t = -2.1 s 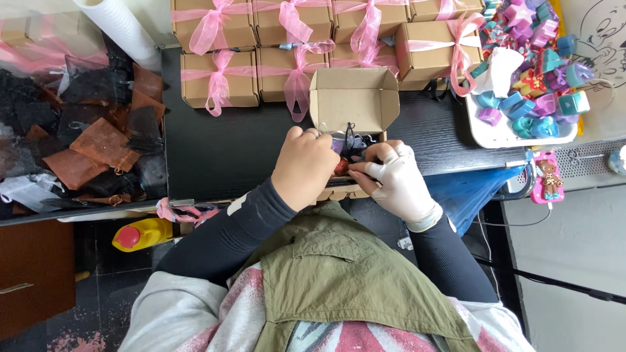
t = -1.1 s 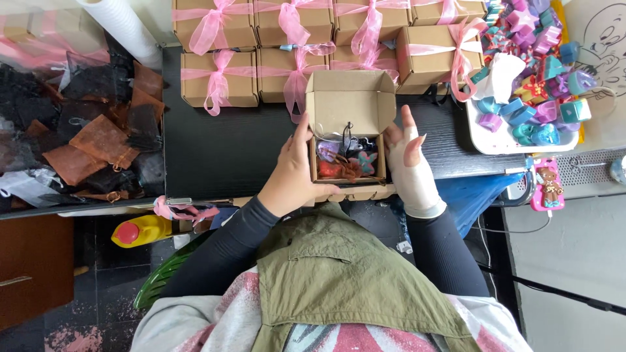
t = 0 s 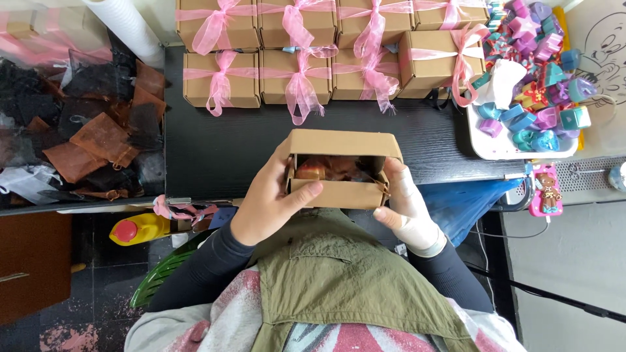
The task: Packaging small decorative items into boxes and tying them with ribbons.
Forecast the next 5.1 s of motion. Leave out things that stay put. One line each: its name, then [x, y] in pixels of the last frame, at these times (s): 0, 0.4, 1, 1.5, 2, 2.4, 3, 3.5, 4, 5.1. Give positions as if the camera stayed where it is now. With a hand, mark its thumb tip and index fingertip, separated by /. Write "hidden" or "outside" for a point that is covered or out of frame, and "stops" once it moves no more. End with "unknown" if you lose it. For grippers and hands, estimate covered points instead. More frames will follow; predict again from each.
small brown cardboard box: [340, 169] [345, 170] [353, 179] [345, 175] [350, 181] [342, 177] [351, 190] [342, 179] [340, 187] [312, 135]
left hand: [318, 188]/[306, 135] [325, 194]/[304, 134] [341, 204]/[319, 145] [326, 191]/[307, 139] [337, 197]/[319, 147] [321, 183]/[309, 146] [337, 221]/[328, 176] [324, 195]/[290, 136] [318, 204]/[316, 195] [154, 209]/[143, 213]
right hand: [372, 219]/[381, 155] [409, 187]/[389, 151] [366, 176]/[369, 140] [390, 193]/[380, 137] [367, 172]/[372, 151] [384, 201]/[374, 138] [377, 218]/[385, 165] [354, 192]/[397, 130] [362, 210]/[368, 189] [313, 164]/[316, 141]

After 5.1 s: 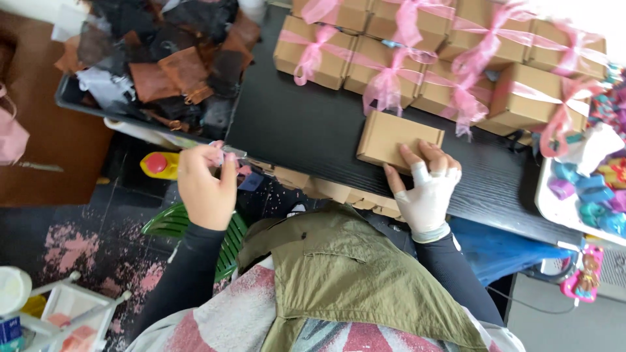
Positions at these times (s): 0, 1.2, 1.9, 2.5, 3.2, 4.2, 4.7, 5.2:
small brown cardboard box: [399, 142] [399, 141] [399, 141] [399, 141] [399, 141] [399, 141] [399, 141] [388, 153]
pink ribbon strip: [219, 154] [214, 149] [211, 149] [208, 145] [213, 172] [418, 223] [378, 225] [360, 183]
left hand: [232, 156]/[222, 156] [214, 149]/[207, 148] [207, 146]/[204, 148] [203, 141]/[202, 142] [244, 214]/[244, 206] [302, 173]/[315, 155] [336, 194]/[352, 166] [350, 159]/[352, 141]
right hand: [387, 169]/[402, 149] [392, 165]/[400, 147] [390, 165]/[399, 146] [391, 165]/[400, 146] [378, 194]/[385, 176] [554, 242]/[574, 230] [431, 185]/[460, 135] [390, 192]/[445, 150]

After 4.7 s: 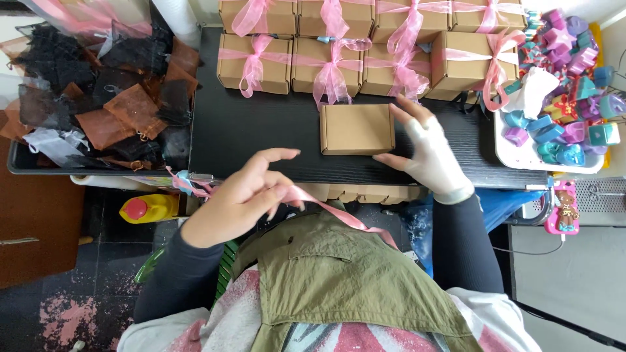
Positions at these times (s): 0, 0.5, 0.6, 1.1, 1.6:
small brown cardboard box: [357, 129] [344, 139] [329, 148] [346, 194] [319, 166]
pink ribbon strip: [333, 210] [314, 174] [223, 215] [305, 189] [379, 165]
left hand: [283, 191]/[294, 161] [295, 153]/[299, 135] [309, 153]/[301, 130] [334, 186]/[336, 143] [321, 160]/[298, 115]
right hand: [380, 159]/[391, 105] [342, 176]/[381, 123] [327, 191]/[364, 136] [366, 171]/[344, 165] [407, 150]/[410, 170]

